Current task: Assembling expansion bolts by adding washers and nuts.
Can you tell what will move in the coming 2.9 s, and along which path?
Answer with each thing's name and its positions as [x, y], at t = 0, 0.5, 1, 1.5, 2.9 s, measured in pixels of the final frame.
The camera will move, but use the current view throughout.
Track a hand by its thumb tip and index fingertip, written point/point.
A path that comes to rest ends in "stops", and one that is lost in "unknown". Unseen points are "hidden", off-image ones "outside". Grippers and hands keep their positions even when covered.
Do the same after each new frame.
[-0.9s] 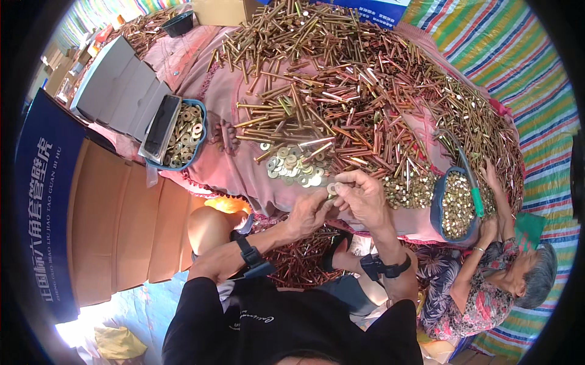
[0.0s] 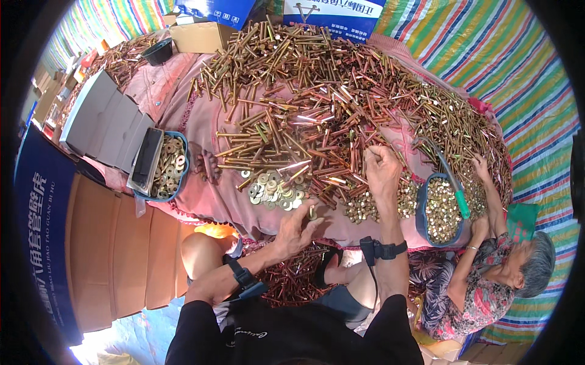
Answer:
copper-colored expansion sleeve: hidden [358, 177] [374, 176] [331, 192] [314, 210]
left hand: [318, 219]/[316, 201] [317, 217]/[319, 212] [318, 215]/[318, 212] [320, 218]/[320, 211] [316, 215]/[318, 203]
right hand: [368, 151]/[371, 149] [366, 187]/[364, 179] [366, 180]/[368, 173] [336, 192]/[341, 174] [346, 214]/[345, 205]

